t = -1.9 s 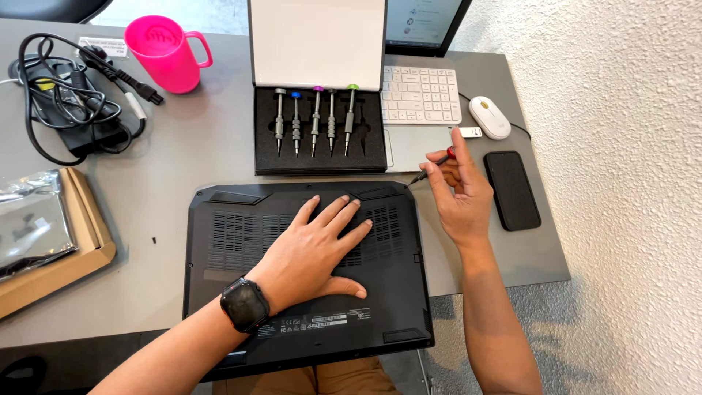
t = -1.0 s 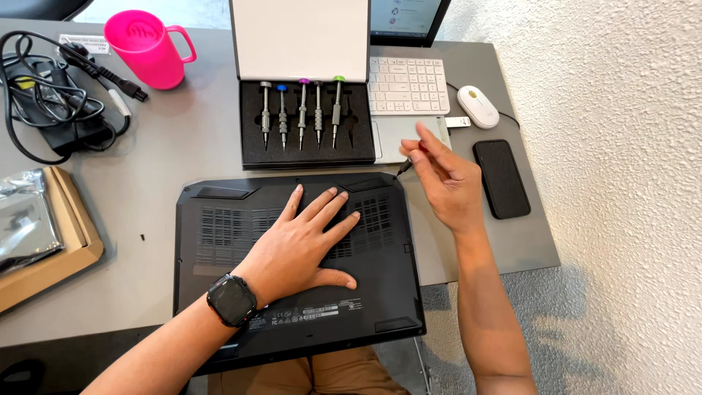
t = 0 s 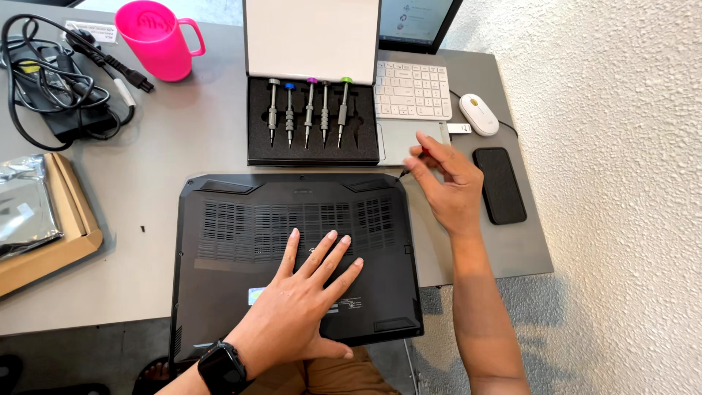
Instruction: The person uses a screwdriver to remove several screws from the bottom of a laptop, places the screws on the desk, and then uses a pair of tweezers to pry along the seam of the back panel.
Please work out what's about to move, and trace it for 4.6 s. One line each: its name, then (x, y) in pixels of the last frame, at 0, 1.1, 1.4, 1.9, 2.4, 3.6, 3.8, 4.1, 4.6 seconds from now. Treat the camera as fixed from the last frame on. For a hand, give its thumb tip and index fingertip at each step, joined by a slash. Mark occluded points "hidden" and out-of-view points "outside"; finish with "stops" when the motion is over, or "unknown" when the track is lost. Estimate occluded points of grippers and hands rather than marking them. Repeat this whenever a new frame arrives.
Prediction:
red-capped precision screwdriver: (412, 165) (416, 166) (417, 165) (415, 164) (419, 164) (442, 227) (438, 232) (436, 238) (431, 237)
right hand: (409, 162)/(419, 135) (411, 164)/(422, 137) (413, 161)/(424, 137) (408, 162)/(423, 133) (415, 162)/(437, 130) (439, 230)/(471, 201) (430, 233)/(457, 210) (436, 240)/(452, 213) (427, 242)/(441, 209)

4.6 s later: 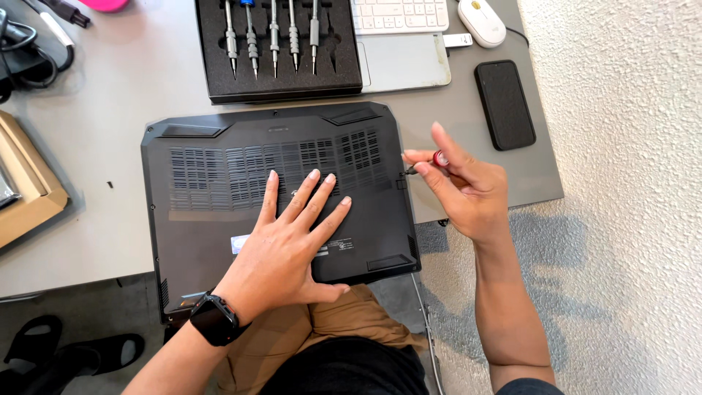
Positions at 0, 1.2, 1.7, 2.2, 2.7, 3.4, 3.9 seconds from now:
red-capped precision screwdriver: (424, 165) (421, 160) (423, 157) (426, 155) (423, 157) (459, 220) (453, 262)
left hand: (348, 292)/(349, 201) (347, 291)/(349, 199) (346, 291)/(349, 201) (347, 291)/(348, 201) (348, 291)/(347, 201) (347, 289)/(345, 203) (386, 309)/(385, 283)
right hand: (421, 171)/(435, 131) (413, 158)/(427, 134) (422, 156)/(429, 128) (432, 154)/(440, 119) (429, 160)/(437, 120) (460, 219)/(496, 189) (456, 262)/(484, 237)

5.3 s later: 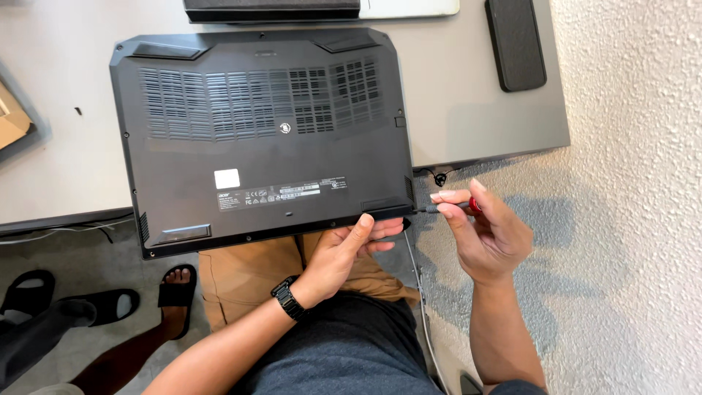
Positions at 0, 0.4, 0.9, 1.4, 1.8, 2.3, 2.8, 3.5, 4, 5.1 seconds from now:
red-capped precision screwdriver: (448, 207) (439, 213) (438, 209) (440, 206) (434, 208) (437, 209) (444, 199) (348, 224) (340, 230) (336, 228)
left hand: (369, 216)/(395, 219) (370, 215)/(397, 222) (369, 214)/(396, 221) (372, 217)/(395, 219) (377, 224)/(393, 214) (347, 232)/(363, 221) (350, 239)/(363, 227) (330, 241)/(345, 228) stops
right hand: (442, 205)/(474, 180) (432, 222)/(445, 208) (427, 214)/(444, 191) (436, 211)/(448, 189) (436, 211)/(446, 198) (435, 212)/(453, 188) (449, 205)/(480, 165) (353, 229)/(356, 211) (342, 239)/(340, 239) (335, 237)/(334, 224)

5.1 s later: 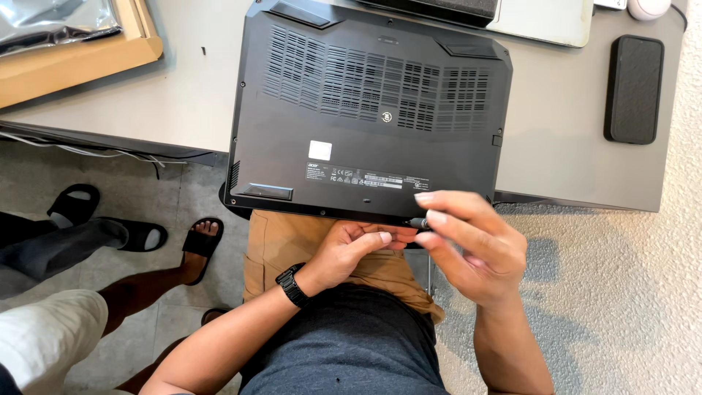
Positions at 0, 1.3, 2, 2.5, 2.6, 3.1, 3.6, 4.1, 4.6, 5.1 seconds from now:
red-capped precision screwdriver: (426, 224) (423, 223) (425, 209) (345, 204) (345, 204) (313, 220) (310, 217) stops
left hand: (392, 236)/(407, 226) (361, 223)/(372, 215) (342, 225)/(353, 215) (320, 223)/(337, 217) (318, 222)/(339, 218) (309, 214)/(338, 225) (306, 217)/(341, 223) (314, 223)/(341, 222) (316, 224)/(339, 223) (323, 225)/(339, 216)
right hand: (419, 232)/(426, 219) (427, 229)/(430, 218) (432, 213)/(467, 174) (353, 201)/(363, 171) (350, 202)/(362, 172) (317, 242)/(313, 231) (334, 223)/(311, 202) (321, 225)/(306, 215) (317, 216)/(311, 205) (319, 221)/(305, 199)

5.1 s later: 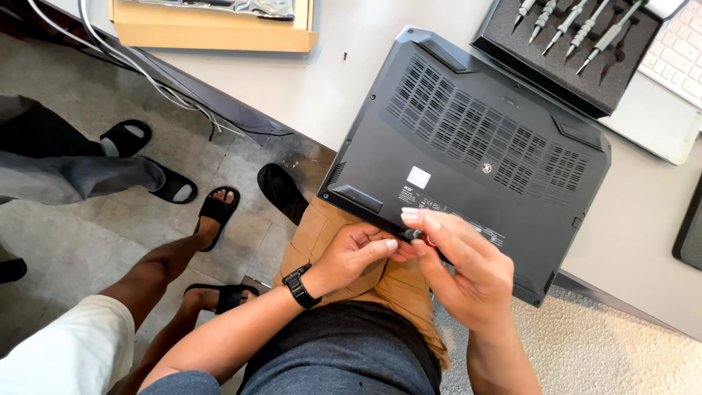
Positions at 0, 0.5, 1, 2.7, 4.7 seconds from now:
red-capped precision screwdriver: (418, 236) (416, 237) (413, 235) (364, 10) (358, 15)
left hand: (395, 245)/(409, 241) (401, 242)/(408, 245) (399, 241)/(407, 243) (268, 260)/(292, 248) outside
right hand: (421, 244)/(427, 223) (425, 243)/(433, 227) (416, 246)/(418, 234) outside unknown

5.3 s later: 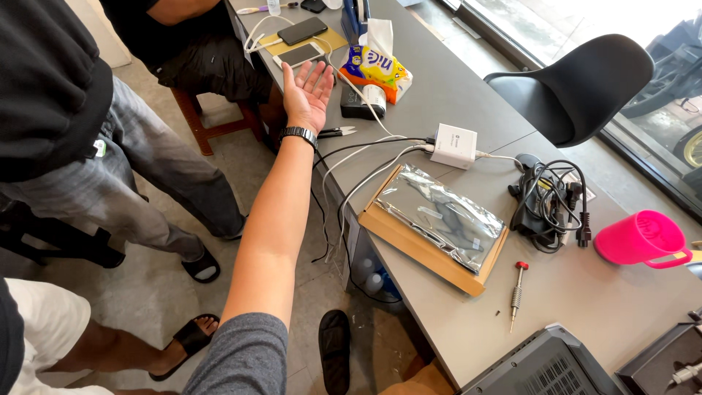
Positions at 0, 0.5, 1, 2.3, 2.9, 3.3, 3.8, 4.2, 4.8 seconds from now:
metal tweezers: hidden hidden hidden outside outside outside outside (497, 380) (504, 378)
left hand: (283, 62)/(310, 62) (258, 67)/(292, 59) (295, 53)/(310, 49) outside/(468, 377) stops

